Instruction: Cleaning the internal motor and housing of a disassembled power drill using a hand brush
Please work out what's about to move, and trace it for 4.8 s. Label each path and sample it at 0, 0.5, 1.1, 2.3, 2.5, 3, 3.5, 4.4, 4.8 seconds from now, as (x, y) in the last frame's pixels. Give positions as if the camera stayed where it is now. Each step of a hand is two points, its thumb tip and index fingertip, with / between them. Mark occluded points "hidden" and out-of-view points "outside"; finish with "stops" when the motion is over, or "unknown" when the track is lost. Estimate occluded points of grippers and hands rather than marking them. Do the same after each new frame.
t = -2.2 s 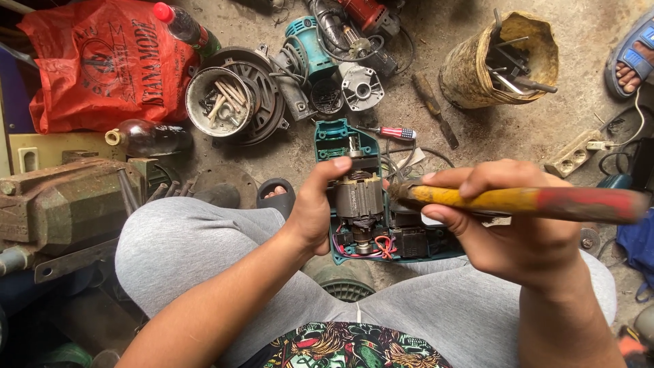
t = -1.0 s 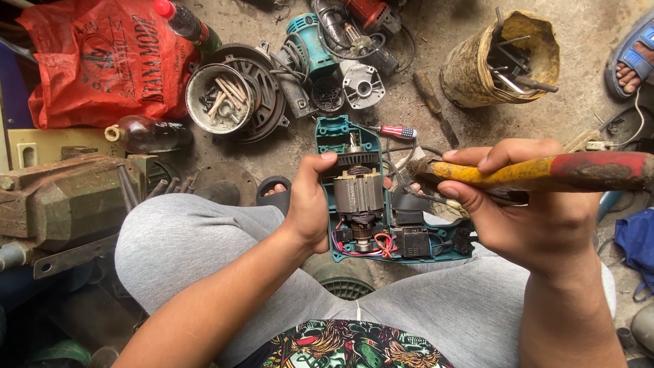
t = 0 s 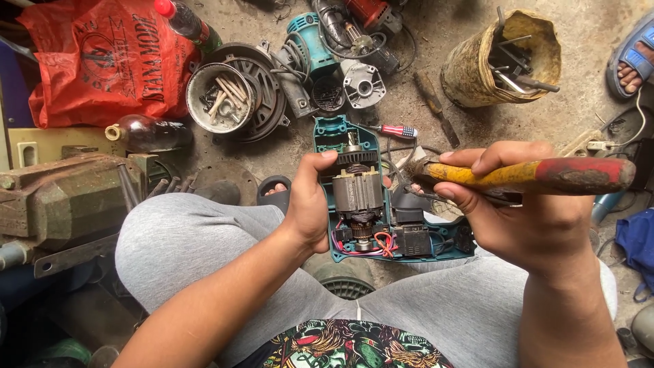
opened teal power drill with exposed motor: (363, 198) (358, 194) (360, 196) (359, 198) (362, 201) (357, 197) (358, 197) (352, 192) (350, 191)
yellow brush with red-tipped handle: (496, 177) (457, 265) (519, 200) (416, 215) (429, 202) (420, 198) (426, 197) (434, 267) (445, 247)
left hand: (326, 155)/(373, 162) (334, 148)/(365, 158) (331, 152)/(372, 163) (333, 147)/(360, 154) (341, 155)/(356, 152) (336, 151)/(347, 146) (337, 150)/(349, 144) (314, 136)/(355, 150) (314, 135)/(351, 149)
right hand: (446, 184)/(484, 162) (404, 261)/(414, 253) (455, 174)/(506, 176) (408, 215)/(412, 196) (423, 210)/(432, 187) (406, 219)/(420, 165) (415, 214)/(437, 170) (416, 265)/(421, 244) (414, 243)/(408, 219)

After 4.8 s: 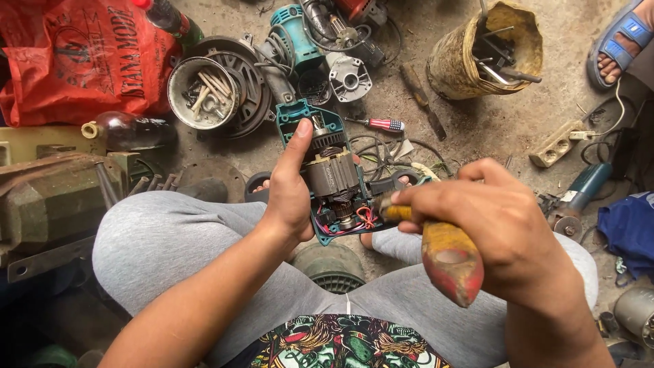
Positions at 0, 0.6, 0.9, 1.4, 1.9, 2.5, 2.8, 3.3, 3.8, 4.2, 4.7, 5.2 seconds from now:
opened teal power drill with exposed motor: (338, 182) (340, 182) (339, 181) (339, 179) (340, 179) (345, 182) (346, 184) (347, 185) (349, 188) stops
yellow brush with red-tipped handle: (433, 233) (421, 225) (429, 221) (415, 218) (398, 214) (400, 221) (403, 223) (412, 235) (421, 247) (408, 233) (414, 234) (419, 244)
left hand: (300, 125)/(339, 139) (302, 126)/(341, 140) (301, 125)/(340, 140) (301, 121)/(341, 136) (305, 125)/(340, 137) (312, 129)/(338, 131) (316, 131)/(346, 138) (316, 134)/(348, 139) (322, 136)/(351, 144) (324, 137)/(349, 140) (318, 134)/(351, 143) (328, 140)/(350, 139)
right hand: (403, 230)/(396, 206) (411, 230)/(406, 205) (415, 223)/(406, 199) (420, 213)/(412, 199) (385, 221)/(400, 193) (409, 224)/(395, 209) (431, 223)/(403, 212) (388, 226)/(384, 210) (397, 243)/(393, 223) (397, 226)/(396, 211) (386, 229)/(384, 210) (401, 245)/(387, 219)

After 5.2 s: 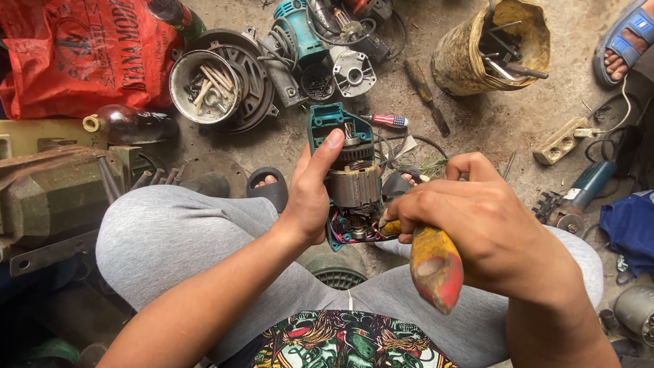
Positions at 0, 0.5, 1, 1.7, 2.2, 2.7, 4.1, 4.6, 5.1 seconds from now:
opened teal power drill with exposed motor: (357, 189) (359, 191) (352, 183) (338, 168) (336, 165) (338, 165) (346, 164) (348, 165) (351, 167)
yellow brush with red-tipped handle: (425, 243) (408, 221) (429, 182) (441, 169) (450, 174) (411, 197) (371, 202) (396, 185) (409, 170)
left hand: (334, 137)/(355, 136) (338, 141)/(359, 143) (324, 138)/(344, 126) (286, 122)/(321, 120) (285, 120)/(324, 122) (291, 118)/(329, 122) (310, 127)/(336, 123) (311, 129)/(335, 124) (321, 132)/(342, 131)
right hand: (406, 244)/(393, 218) (406, 227)/(409, 230) (403, 210)/(412, 175) (396, 189)/(428, 151) (405, 185)/(432, 158) (389, 203)/(397, 197) (360, 217)/(370, 192) (369, 212)/(386, 156) (376, 198)/(397, 150)

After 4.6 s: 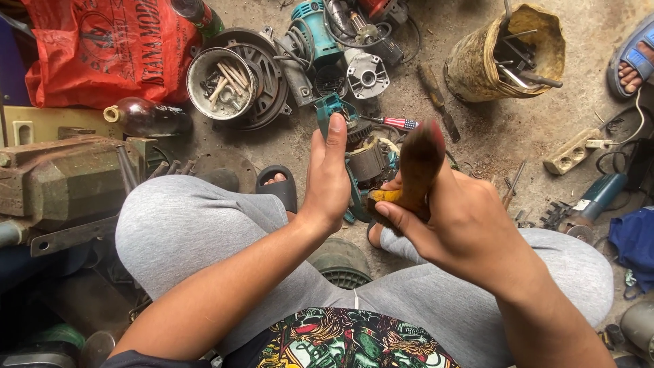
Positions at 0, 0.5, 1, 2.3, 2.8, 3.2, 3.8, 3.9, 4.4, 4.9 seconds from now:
opened teal power drill with exposed motor: (363, 164) (366, 166) (370, 167) (373, 167) (374, 165) (377, 165) (380, 165) (378, 166) (362, 167) (360, 173)
yellow brush with red-tipped handle: (412, 184) (425, 170) (436, 173) (402, 214) (397, 218) (420, 190) (414, 184) (427, 181) (457, 193) (472, 200)
left hand: (330, 127)/(351, 124) (340, 130)/(357, 131) (348, 133)/(360, 137) (352, 135)/(361, 142) (362, 138)/(355, 131) (365, 143)/(361, 128) (369, 144)/(360, 127) (362, 144)/(362, 129) (297, 121)/(361, 115) (293, 120)/(360, 118)
right hand: (384, 209)/(403, 155) (391, 196)/(414, 150) (405, 197)/(422, 151) (410, 206)/(398, 185) (390, 203)/(391, 188) (415, 192)/(419, 173) (405, 188)/(418, 175) (420, 192)/(430, 172) (427, 201)/(455, 199) (427, 206)/(457, 188)

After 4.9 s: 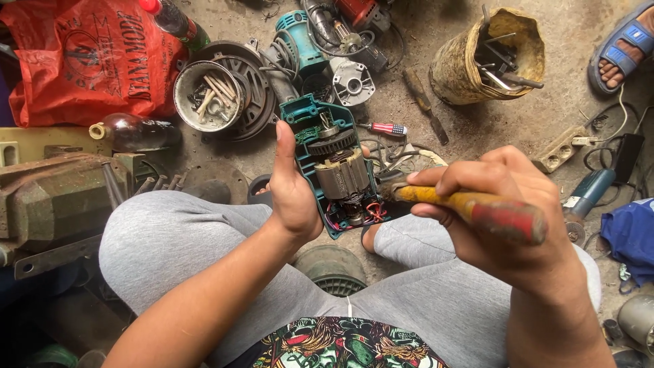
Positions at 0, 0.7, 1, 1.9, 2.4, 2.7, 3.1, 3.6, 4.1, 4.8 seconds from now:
opened teal power drill with exposed motor: (345, 178) (350, 184) (359, 190) (356, 184) (357, 186) (359, 188) (360, 189) (359, 189) (363, 193) (364, 195)
yellow brush with red-tipped handle: (455, 201) (478, 169) (447, 178) (441, 230) (426, 207) (418, 228) (447, 189) (447, 164) (467, 144) (451, 157)
left hand: (276, 128)/(343, 123) (286, 132)/(354, 129) (306, 140)/(366, 140) (307, 117)/(366, 131) (315, 122)/(376, 138) (316, 122)/(373, 139) (317, 121)/(377, 133) (316, 128)/(377, 138) (324, 134)/(376, 142) (324, 135)/(380, 144)
right hand: (412, 209)/(439, 190) (420, 177)/(462, 145) (408, 196)/(434, 157) (408, 214)/(390, 194) (410, 223)/(400, 190) (404, 231)/(397, 205) (418, 203)/(442, 177) (410, 186)/(445, 159) (423, 157)/(458, 135) (409, 182)/(436, 138)

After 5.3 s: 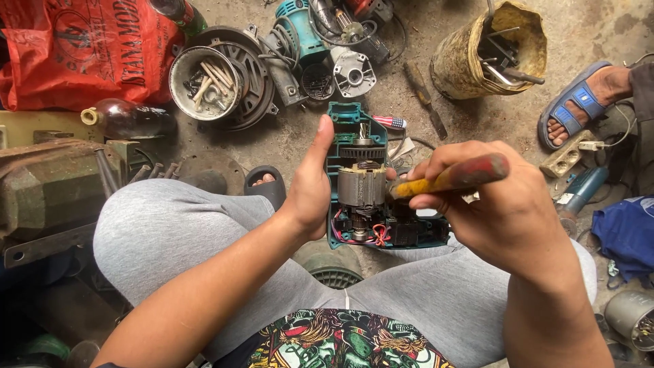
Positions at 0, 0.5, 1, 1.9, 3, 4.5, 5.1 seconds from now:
opened teal power drill with exposed motor: (364, 188) (366, 187) (364, 186) (363, 189) (346, 172) (339, 161) (341, 161)
yellow brush with red-tipped handle: (437, 183) (436, 184) (454, 193) (508, 182) (516, 151) (395, 177) (436, 236)
left hand: (319, 119)/(379, 135) (324, 120)/(381, 131) (316, 118)/(375, 133) (308, 118)/(377, 130) (281, 110)/(353, 111) (276, 112)/(331, 99) (282, 107)/(345, 109)
right hand: (415, 203)/(437, 190) (408, 188)/(422, 180) (418, 211)/(439, 191) (446, 183)/(493, 175) (458, 156)/(518, 128) (381, 176)/(384, 154) (404, 227)/(390, 206)

